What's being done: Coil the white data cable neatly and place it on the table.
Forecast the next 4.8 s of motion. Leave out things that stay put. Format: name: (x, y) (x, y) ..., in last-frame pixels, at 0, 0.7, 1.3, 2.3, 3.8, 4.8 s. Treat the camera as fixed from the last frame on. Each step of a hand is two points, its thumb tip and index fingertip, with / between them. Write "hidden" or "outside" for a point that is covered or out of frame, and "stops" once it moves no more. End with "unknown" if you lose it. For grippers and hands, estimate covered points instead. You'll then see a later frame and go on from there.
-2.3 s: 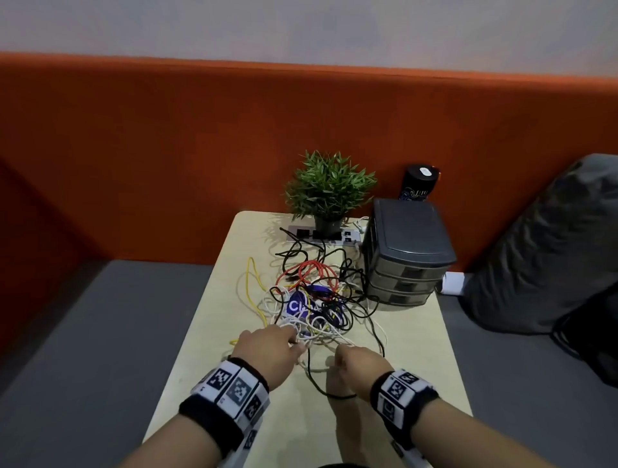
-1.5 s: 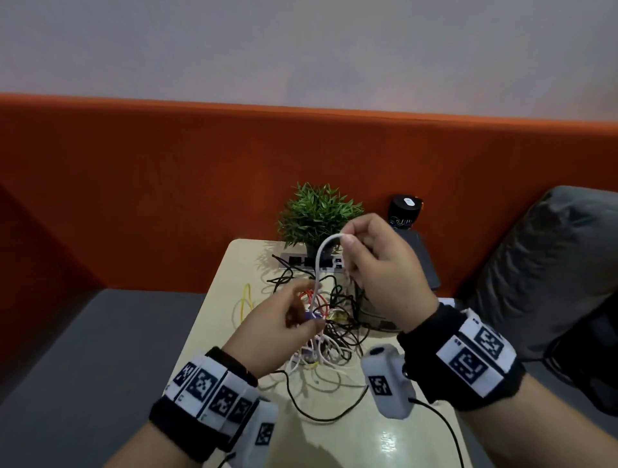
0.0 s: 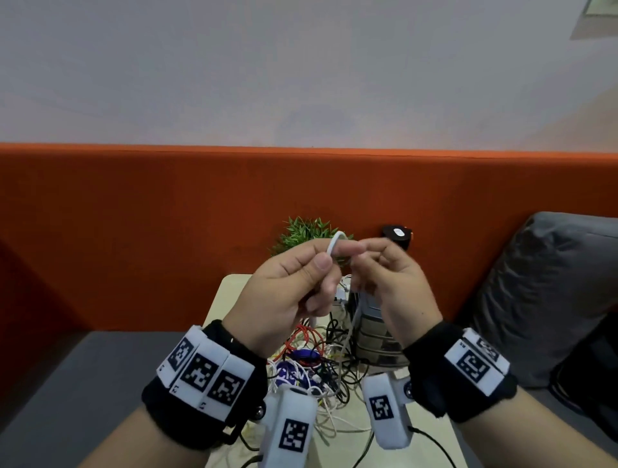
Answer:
white data cable: (340, 265) (334, 298) (311, 277) (331, 268) (338, 273) (329, 299)
left hand: (329, 257)/(361, 252) (322, 278)/(337, 294) (298, 239)/(328, 248) (316, 262)/(335, 288) (316, 256)/(339, 268) (342, 309)/(317, 314)
right hand: (354, 255)/(349, 251) (333, 294)/(323, 302) (319, 291)/(303, 299) (335, 259)/(341, 249) (336, 261)/(320, 242) (354, 279)/(353, 270)

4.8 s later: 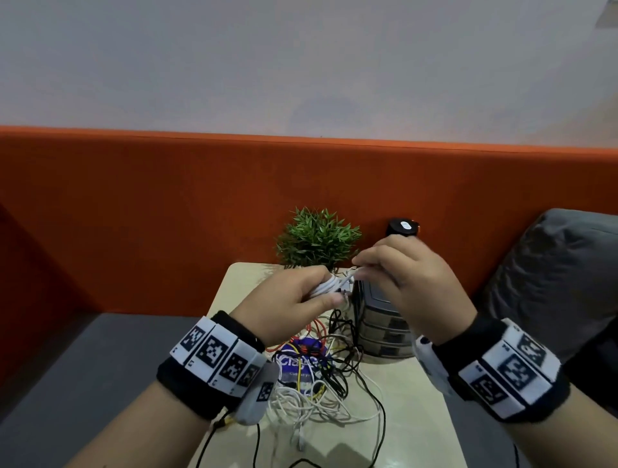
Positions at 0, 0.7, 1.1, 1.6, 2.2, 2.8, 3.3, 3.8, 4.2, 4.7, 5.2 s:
white data cable: (331, 286) (326, 267) (322, 263) (312, 267) (322, 265) (336, 289) (336, 287) (336, 293) (343, 289) (335, 293) (329, 288)
left hand: (344, 296)/(319, 300) (308, 241)/(319, 267) (304, 236)/(319, 262) (289, 236)/(308, 256) (293, 238)/(310, 256) (329, 264)/(335, 290) (330, 262)/(341, 286) (330, 273)/(336, 287) (334, 276)/(337, 281) (323, 274)/(327, 281) (323, 276)/(330, 277)
right hand: (357, 267)/(357, 258) (335, 282)/(320, 276) (336, 298)/(314, 291) (329, 289)/(315, 292) (344, 291)/(363, 243) (335, 283)/(335, 237) (342, 286)/(330, 282) (343, 288)/(334, 274) (338, 299)/(327, 275) (351, 308)/(334, 258) (335, 297)/(331, 284)

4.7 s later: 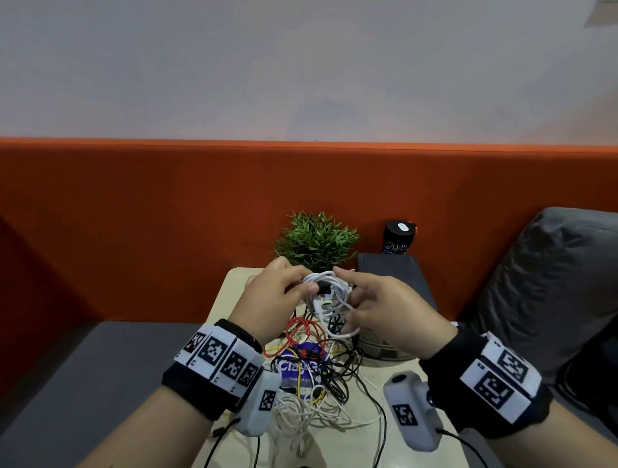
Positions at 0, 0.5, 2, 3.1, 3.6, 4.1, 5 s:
white data cable: (330, 297) (325, 293) (330, 298) (323, 300) (322, 286) (319, 287) (332, 290)
left hand: (319, 278)/(323, 286) (318, 281)/(326, 282) (331, 316)/(326, 299) (308, 286)/(304, 291) (307, 274)/(318, 279) (299, 260)/(311, 278) (315, 275)/(324, 280)
right hand: (348, 312)/(329, 263) (330, 301)/(326, 288) (332, 304)/(325, 292) (328, 309)/(323, 301) (339, 301)/(332, 269) (347, 306)/(338, 278) (338, 290)/(343, 247)

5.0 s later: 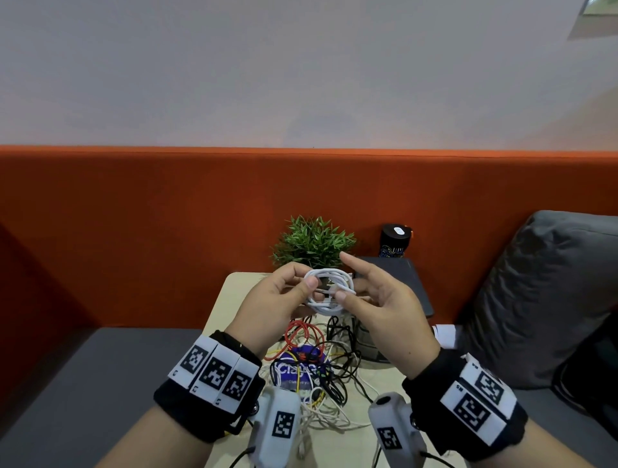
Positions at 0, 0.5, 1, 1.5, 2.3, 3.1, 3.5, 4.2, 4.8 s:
white data cable: (329, 290) (336, 288) (337, 277) (333, 275) (334, 260) (339, 263) (342, 263) (341, 257) (352, 274)
left hand: (313, 276)/(322, 281) (321, 279)/(327, 272) (322, 271)/(325, 268) (316, 263)/(320, 261) (318, 263)/(321, 256) (319, 262)/(323, 261) (323, 259)/(327, 263) (321, 253)/(329, 255) (334, 264)/(330, 267)
right hand: (336, 290)/(340, 249) (338, 290)/(336, 271) (340, 283)/(347, 262) (344, 287)/(341, 258) (346, 272)/(348, 251) (342, 269)/(344, 245) (343, 267)/(337, 260) (340, 264)/(333, 263) (349, 282)/(339, 286)

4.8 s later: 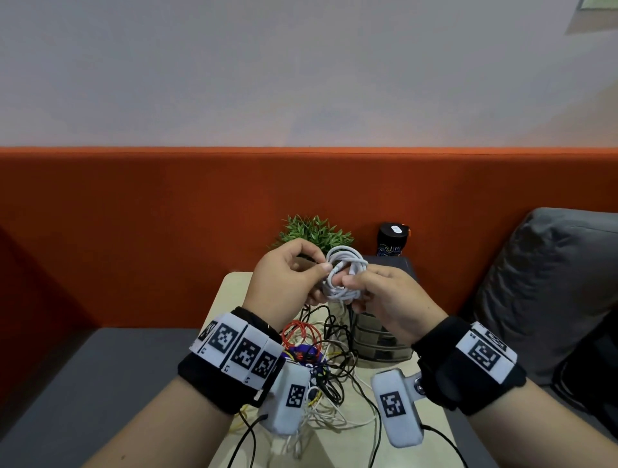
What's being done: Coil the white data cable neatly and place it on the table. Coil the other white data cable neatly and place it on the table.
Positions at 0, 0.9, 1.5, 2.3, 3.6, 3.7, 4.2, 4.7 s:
white data cable: (345, 273) (342, 281) (368, 348) (379, 385) stops
off-white data cable: (324, 414) (324, 414) (324, 414) (309, 395) (270, 286) (277, 283) (292, 287) (278, 313)
left hand: (327, 263)/(323, 267) (324, 268)/(321, 246) (304, 351)/(313, 350) (297, 396)/(300, 401) (270, 302)/(271, 274) (265, 300)/(270, 289) (269, 295)/(265, 317) (258, 274)/(269, 292)
right hand: (342, 282)/(331, 286) (347, 279)/(338, 282) (378, 350)/(378, 358) (408, 404)/(408, 388) (342, 273)/(339, 286) (355, 271)/(351, 283) (402, 255)/(389, 255) (375, 326)/(338, 327)

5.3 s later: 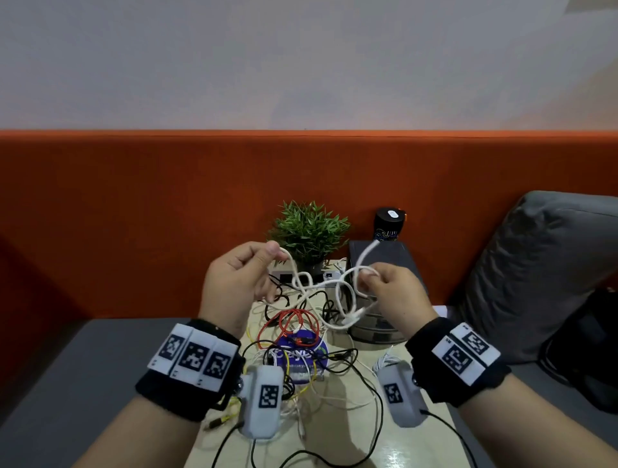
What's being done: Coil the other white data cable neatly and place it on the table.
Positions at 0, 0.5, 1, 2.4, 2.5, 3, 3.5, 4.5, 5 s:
off-white data cable: (328, 290) (307, 287) (318, 284) (320, 275) (320, 278) (328, 272) (317, 265) (317, 280) (311, 285)
left hand: (275, 246)/(286, 257) (226, 228)/(241, 235) (263, 291)/(264, 302) (281, 273)/(305, 272) (278, 289)/(316, 275) (310, 267)/(328, 285) (290, 255)/(310, 261) (260, 264)/(272, 278) (260, 263)/(273, 278)
right hand: (366, 269)/(357, 285) (370, 290)/(367, 294) (373, 247)/(362, 256) (332, 285)/(329, 292) (332, 284)/(327, 289) (334, 266)/(330, 269) (326, 286)/(328, 289) (357, 267)/(345, 290) (352, 275)/(344, 285)

